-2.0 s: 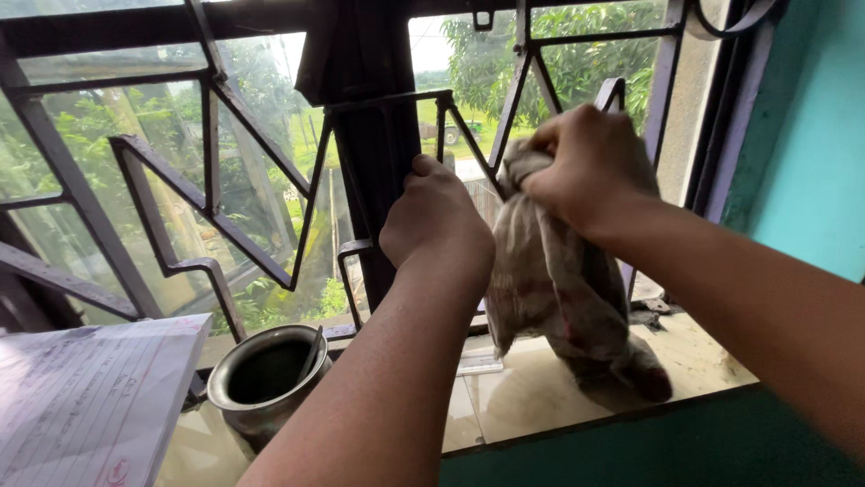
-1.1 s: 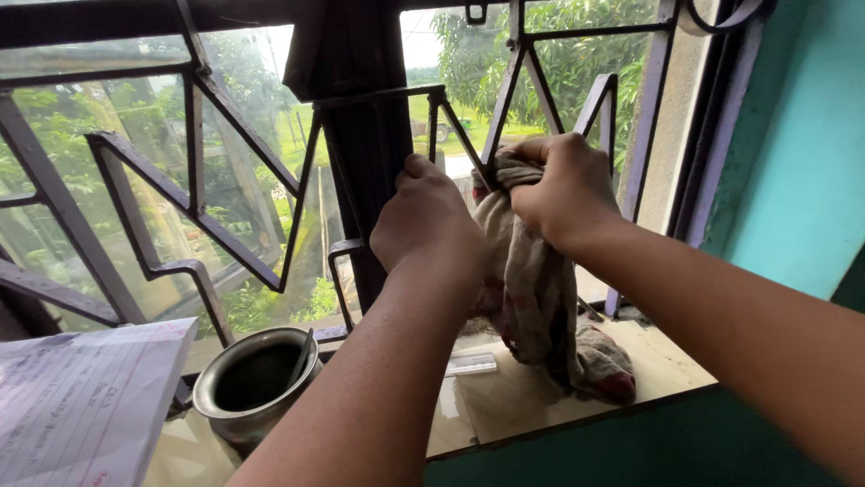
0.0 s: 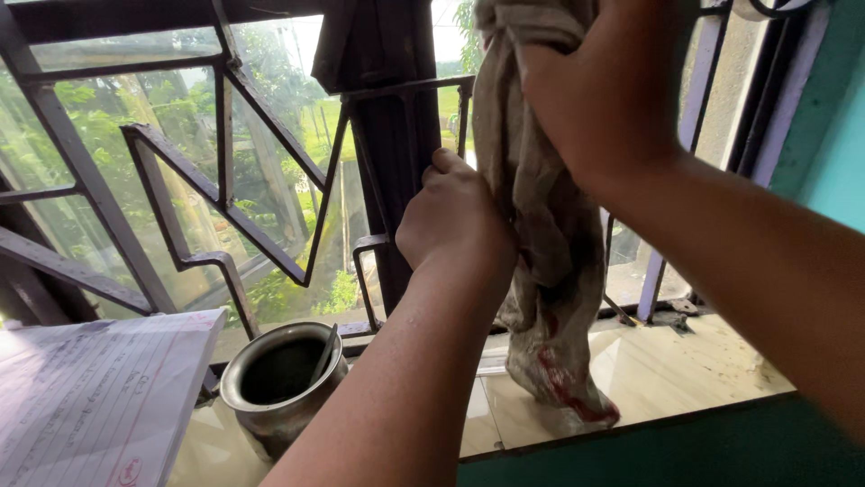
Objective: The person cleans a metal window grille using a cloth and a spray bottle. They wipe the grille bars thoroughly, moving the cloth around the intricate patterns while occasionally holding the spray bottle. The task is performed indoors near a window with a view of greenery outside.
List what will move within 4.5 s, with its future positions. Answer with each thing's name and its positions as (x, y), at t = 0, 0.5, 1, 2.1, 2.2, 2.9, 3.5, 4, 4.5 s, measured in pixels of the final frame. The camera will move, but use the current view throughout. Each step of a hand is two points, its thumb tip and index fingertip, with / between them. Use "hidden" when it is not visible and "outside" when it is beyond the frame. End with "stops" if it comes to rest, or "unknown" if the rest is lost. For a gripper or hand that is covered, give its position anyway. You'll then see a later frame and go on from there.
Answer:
beige cloth with red stripes: (543, 216) (552, 267) (568, 287) (590, 280) (574, 250) (570, 282) (512, 249) (531, 312) (575, 303)
left hand: (500, 228)/(432, 162) (505, 237)/(438, 175) (495, 233)/(433, 158) (489, 229)/(435, 160) (491, 234)/(432, 158) (482, 229)/(429, 156) (485, 213)/(442, 171) (477, 225)/(433, 163) (479, 221)/(434, 160)
right hand: (527, 34)/outside (505, 97)/(523, 81) (564, 129)/(577, 131) (601, 131)/(583, 137) (562, 80)/(543, 73) (544, 171)/(544, 199) (491, 269)/(493, 259) (569, 288)/(580, 287) (555, 206)/(573, 205)

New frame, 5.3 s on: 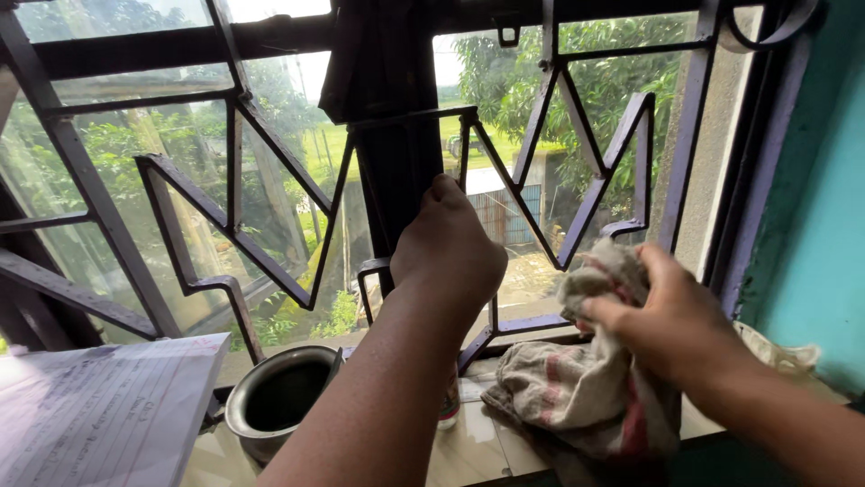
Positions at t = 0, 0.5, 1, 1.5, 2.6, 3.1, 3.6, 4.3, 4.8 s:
beige cloth with red stripes: (591, 372) (580, 370) (587, 350) (577, 348) (620, 323) (635, 325) (644, 373) (632, 363) (642, 360)
left hand: (486, 249)/(437, 183) (483, 254)/(432, 189) (482, 248)/(433, 185) (483, 247)/(433, 191) (479, 248)/(430, 191) (496, 248)/(425, 186) (496, 248)/(439, 196) (491, 247)/(421, 168) (491, 246)/(425, 170)
right hand: (592, 308)/(607, 291) (573, 273)/(570, 255) (595, 228)/(592, 194) (548, 222)/(535, 213) (663, 179)/(652, 161) (669, 185)/(649, 145) (673, 285)/(656, 270) (644, 257)/(627, 242) (643, 262)/(628, 230)

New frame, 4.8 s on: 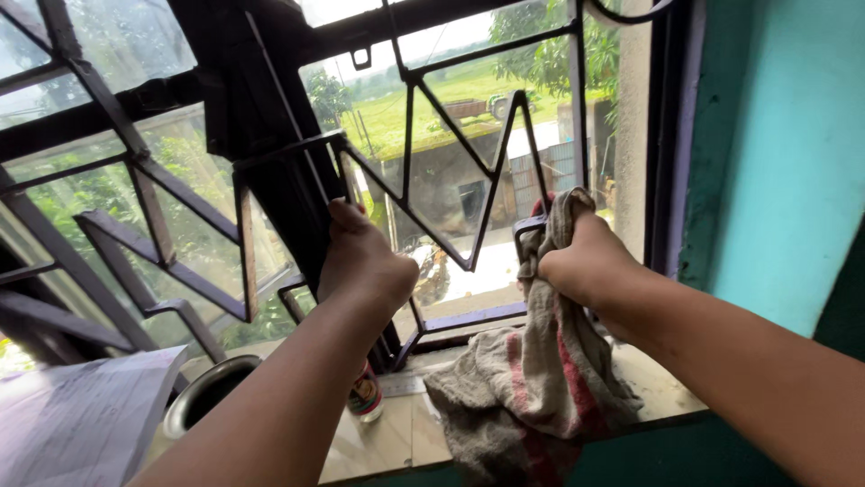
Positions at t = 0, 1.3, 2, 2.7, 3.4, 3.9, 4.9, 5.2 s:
beige cloth with red stripes: (543, 363) (613, 295) (597, 291) (618, 288) (643, 212) (652, 219) (687, 225) (663, 212)
left hand: (396, 262)/(327, 197) (400, 264)/(330, 205) (393, 266)/(339, 213) (393, 265)/(320, 203) (390, 262)/(344, 218) stops
right hand: (541, 265)/(536, 230) (610, 144)/(601, 125) (603, 140)/(597, 122) (645, 182)/(638, 171) (642, 21)/outside (649, 36)/outside (652, 31)/outside (644, 24)/(654, 1)

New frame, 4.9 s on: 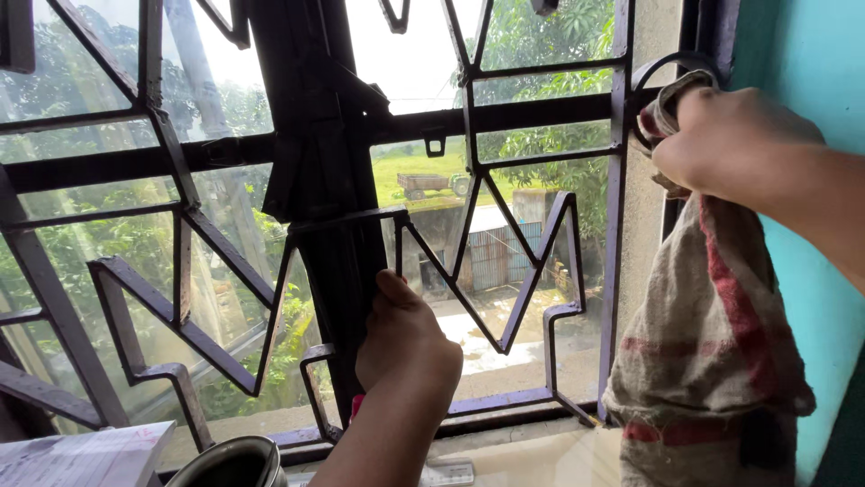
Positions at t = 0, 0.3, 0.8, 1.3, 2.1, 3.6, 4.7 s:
beige cloth with red stripes: (710, 318) (693, 305) (666, 369) (670, 359) (683, 311) (448, 348) (459, 370)
left hand: (453, 345)/(385, 281) (444, 339)/(391, 279) (443, 338)/(375, 276) (441, 338)/(373, 269) (438, 339)/(375, 270) (444, 339)/(385, 279) (433, 342)/(380, 277)
right hand: (680, 157)/(704, 131) (679, 152)/(683, 135) (658, 235)/(650, 218) (664, 246)/(657, 237) (682, 185)/(672, 182) (391, 232)/(380, 184) (389, 271)/(425, 239)

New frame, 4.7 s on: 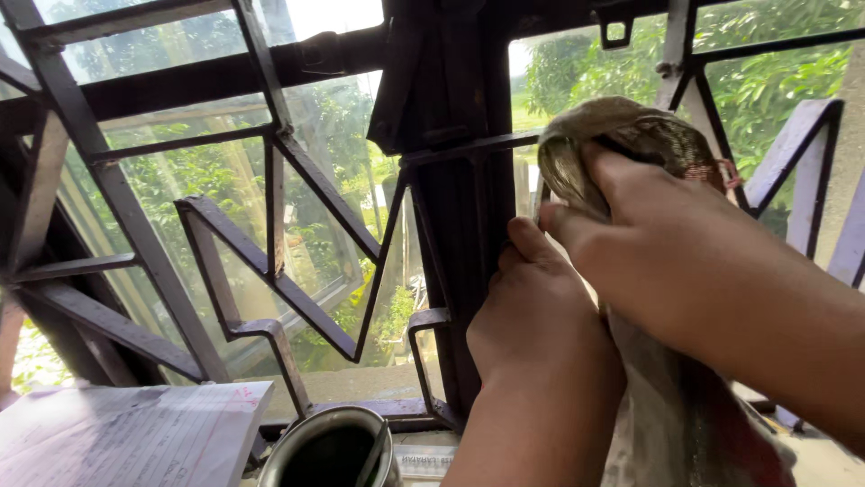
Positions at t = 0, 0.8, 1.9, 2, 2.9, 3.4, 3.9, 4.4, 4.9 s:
beige cloth with red stripes: (669, 372) (700, 364) (806, 291) (783, 275) (864, 320) outside (847, 260) outside (748, 266)
left hand: (600, 322)/(519, 230) (604, 318)/(513, 223) (612, 319)/(523, 220) (611, 320)/(522, 220) (604, 317)/(514, 226) (603, 321)/(511, 220) (609, 305)/(525, 216) (607, 304)/(521, 218) (557, 131)/(549, 141)
right hand: (561, 220)/(601, 176) (597, 214)/(635, 220) (770, 45)/(755, 76) (764, 49)/(738, 85) (815, 88)/(828, 42) outside/(848, 16) (827, 30)/outside (840, 18)/outside (643, 19)/outside

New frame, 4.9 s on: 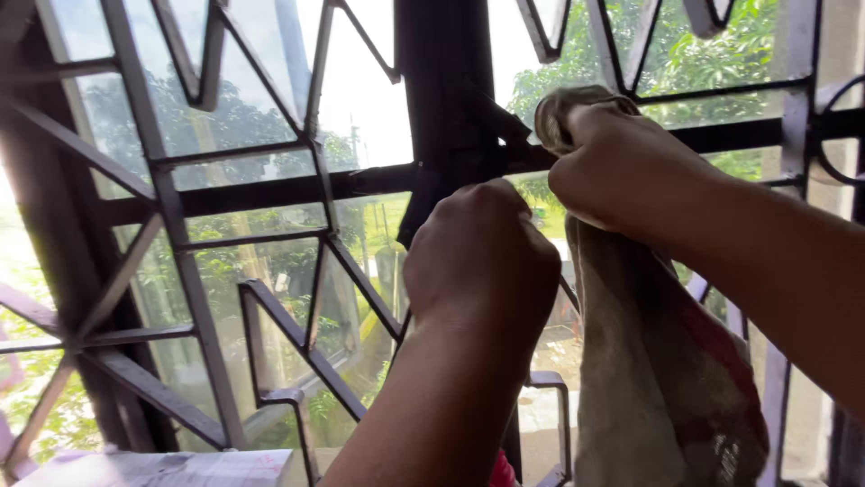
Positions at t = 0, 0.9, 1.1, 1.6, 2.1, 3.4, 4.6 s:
beige cloth with red stripes: (655, 338) (644, 339) (613, 324) (592, 321) (633, 356) (622, 446) outside
left hand: (516, 241)/(512, 245) (541, 270)/(512, 231) (537, 272)/(513, 227) (502, 267)/(506, 229) (524, 272)/(496, 236) (531, 280)/(510, 230) (550, 280)/(530, 235)
right hand: (571, 171)/(562, 126) (584, 174)/(572, 114) (532, 142)/(519, 94) (512, 127)/(521, 78) (566, 182)/(575, 137) (595, 315)/(585, 276) (603, 302)/(587, 274)

